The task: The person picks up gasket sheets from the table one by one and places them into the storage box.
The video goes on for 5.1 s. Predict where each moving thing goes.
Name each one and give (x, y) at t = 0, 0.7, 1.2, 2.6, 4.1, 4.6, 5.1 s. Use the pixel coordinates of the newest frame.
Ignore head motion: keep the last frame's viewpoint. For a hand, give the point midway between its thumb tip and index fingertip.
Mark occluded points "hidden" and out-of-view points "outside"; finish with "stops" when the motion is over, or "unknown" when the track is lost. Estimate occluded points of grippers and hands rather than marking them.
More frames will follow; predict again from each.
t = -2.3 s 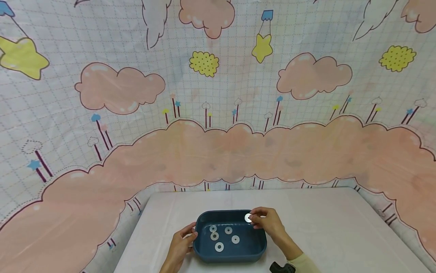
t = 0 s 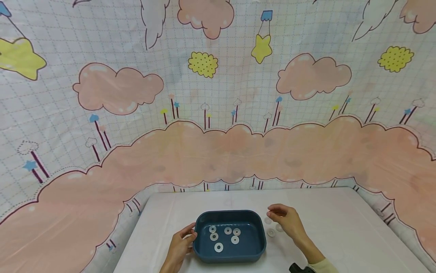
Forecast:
silver metal washer gasket: (280, 227) (280, 227) (280, 227) (282, 229) (264, 214) (250, 216) (238, 222)
right hand: (263, 210) (274, 217) (277, 223) (278, 228) (260, 210) (247, 212) (235, 219)

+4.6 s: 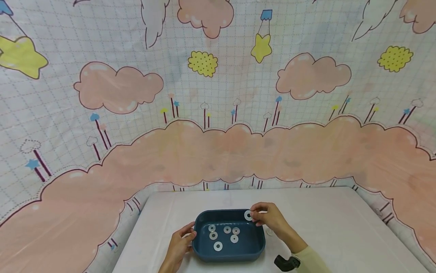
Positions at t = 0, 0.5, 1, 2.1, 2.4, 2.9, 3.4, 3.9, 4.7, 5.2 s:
silver metal washer gasket: (249, 215) (237, 222) (228, 229) (230, 239) stops
right hand: (246, 212) (233, 219) (225, 226) (231, 224) (237, 220) (252, 215) (261, 212) (267, 210) (264, 209) (262, 214)

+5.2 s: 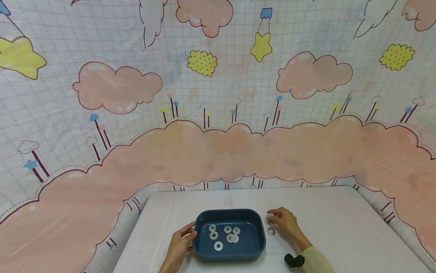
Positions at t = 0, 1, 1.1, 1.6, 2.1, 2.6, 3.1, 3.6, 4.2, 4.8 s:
silver metal washer gasket: (269, 219) (272, 220) (273, 221) (275, 218) (273, 215) (267, 211) (254, 214) (241, 220) (233, 229) (232, 242)
right hand: (263, 215) (269, 217) (269, 217) (272, 215) (270, 211) (265, 207) (250, 209) (238, 216) (228, 226) (227, 239)

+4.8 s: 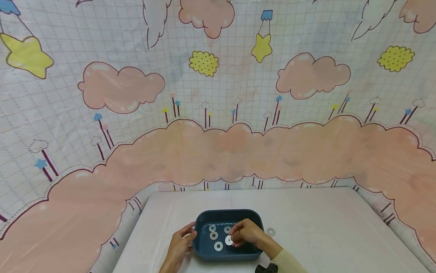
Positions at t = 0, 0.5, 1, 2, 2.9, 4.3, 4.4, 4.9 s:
right hand: (225, 237) (226, 239) (231, 225) (255, 213) (267, 220) (267, 231) (267, 231) (270, 227)

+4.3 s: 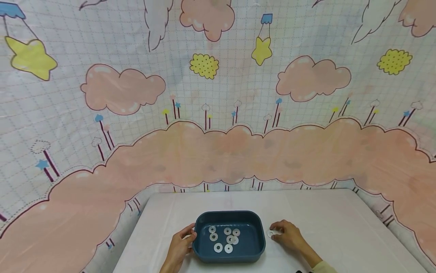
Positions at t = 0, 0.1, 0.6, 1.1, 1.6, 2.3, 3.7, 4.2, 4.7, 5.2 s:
silver metal washer gasket: (271, 233) (272, 233) (274, 232) (272, 224) (264, 217) (246, 216) (216, 231) (210, 237) (207, 242) (210, 246)
right hand: (267, 233) (267, 233) (270, 229) (269, 222) (261, 214) (244, 213) (214, 228) (208, 234) (205, 239) (208, 234)

